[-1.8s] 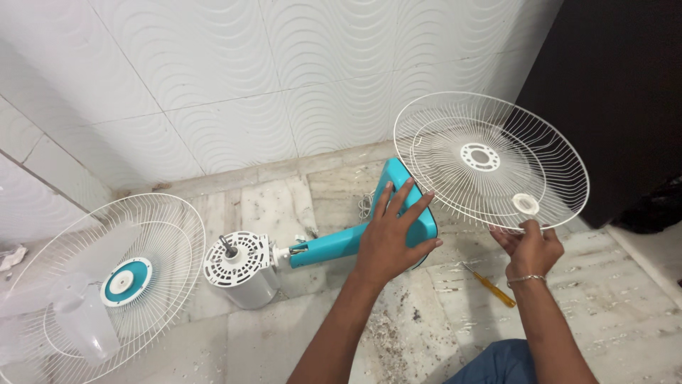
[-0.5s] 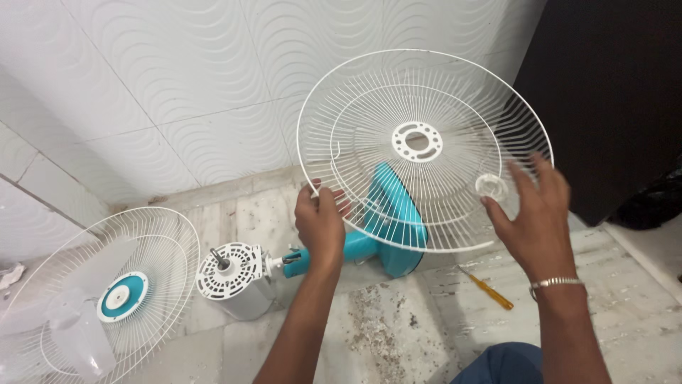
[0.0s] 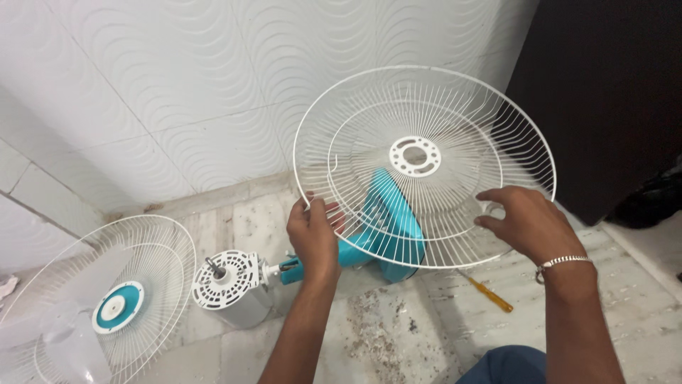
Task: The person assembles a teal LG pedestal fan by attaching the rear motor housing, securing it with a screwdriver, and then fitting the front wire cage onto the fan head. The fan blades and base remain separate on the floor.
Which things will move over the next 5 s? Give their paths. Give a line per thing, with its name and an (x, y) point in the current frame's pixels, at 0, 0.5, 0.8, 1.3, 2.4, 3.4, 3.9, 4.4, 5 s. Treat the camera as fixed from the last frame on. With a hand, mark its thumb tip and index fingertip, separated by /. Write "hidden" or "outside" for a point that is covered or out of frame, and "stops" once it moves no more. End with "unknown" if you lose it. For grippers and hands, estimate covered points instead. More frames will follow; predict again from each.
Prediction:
white wire rear fan grille: (415, 156) (363, 142) (338, 128) (336, 130) (313, 156) (214, 181) (158, 233) (180, 266) (199, 276)
white plastic ring nut: (493, 210) (588, 181) (538, 209) (510, 222) (506, 232) stops
left hand: (318, 199)/(317, 190) (283, 208)/(281, 201) (262, 212)/(259, 207) (256, 219)/(253, 212) (220, 237)/(223, 228) (132, 291)/(125, 273) (38, 317)/(27, 293) (43, 326)/(46, 312) (73, 319)/(72, 316)
right hand: (475, 225)/(480, 199) (584, 180)/(611, 175) (531, 207)/(547, 203) (498, 224)/(522, 207) (496, 230)/(513, 203) (367, 220)/(398, 174) (319, 223)/(328, 178) (319, 256)/(335, 224) (325, 274)/(343, 240)

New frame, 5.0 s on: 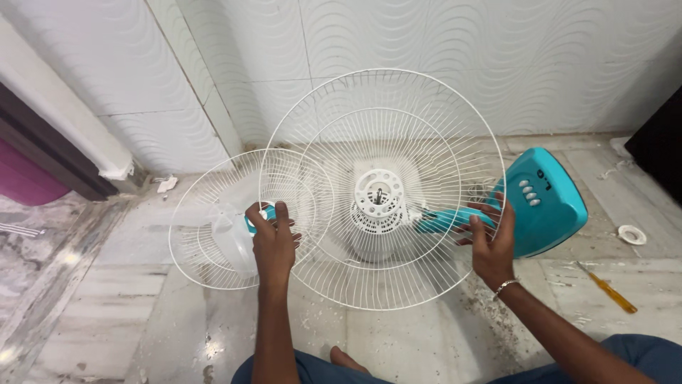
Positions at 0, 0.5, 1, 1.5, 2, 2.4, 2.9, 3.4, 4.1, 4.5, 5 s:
white wire rear fan grille: (378, 193) (378, 194) (378, 202) (377, 207) (378, 210) (378, 210) (376, 205) (412, 191) (428, 185) stops
teal fan body with white motor: (460, 220) (460, 220) (460, 220) (460, 220) (460, 220) (460, 220) (459, 215) (495, 202) (507, 198) stops
left hand: (281, 203)/(266, 204) (280, 201)/(269, 201) (287, 204)/(267, 202) (274, 200)/(264, 203) (271, 194)/(247, 193) (376, 200)/(351, 182) (385, 199)/(371, 199) (419, 183)/(405, 185) (439, 189)/(425, 179) (430, 188)/(421, 183) (424, 194)/(420, 186)
right hand: (473, 219)/(495, 194) (472, 217)/(489, 190) (465, 218)/(478, 200) (472, 215)/(483, 195) (552, 199)/(551, 186) (569, 199)/(594, 174) (523, 234)/(537, 227) (559, 214)/(578, 204) (582, 206)/(651, 193) (548, 227)/(586, 191) (519, 249)/(525, 221)

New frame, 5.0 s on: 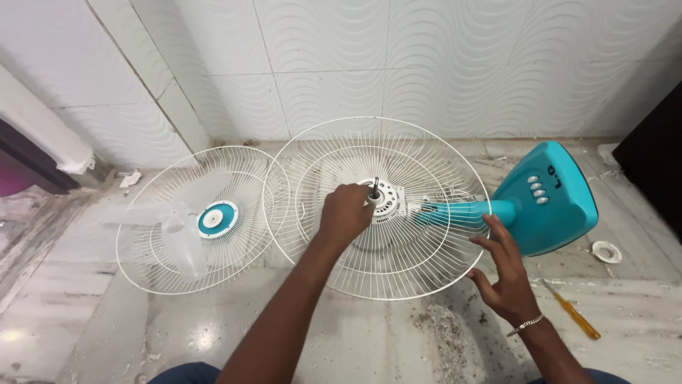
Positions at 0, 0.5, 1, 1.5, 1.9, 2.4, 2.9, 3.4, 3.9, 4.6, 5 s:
left hand: (374, 205)/(371, 196) (353, 217)/(348, 186) (277, 205)/(251, 181) (278, 207)/(266, 189) (271, 197)/(263, 185) (279, 219)/(263, 205) (285, 220)/(267, 204) (284, 215)/(269, 205) (317, 207)/(292, 182) (352, 203)/(349, 192) (353, 204)/(350, 186)
right hand: (464, 271)/(471, 241) (468, 269)/(479, 232) (492, 255)/(501, 230) (456, 273)/(468, 229) (451, 275)/(460, 236) (468, 272)/(476, 231) (474, 261)/(478, 231) (470, 263)/(477, 232) (477, 260)/(488, 228) (486, 253)/(495, 222) (488, 248)/(500, 222)

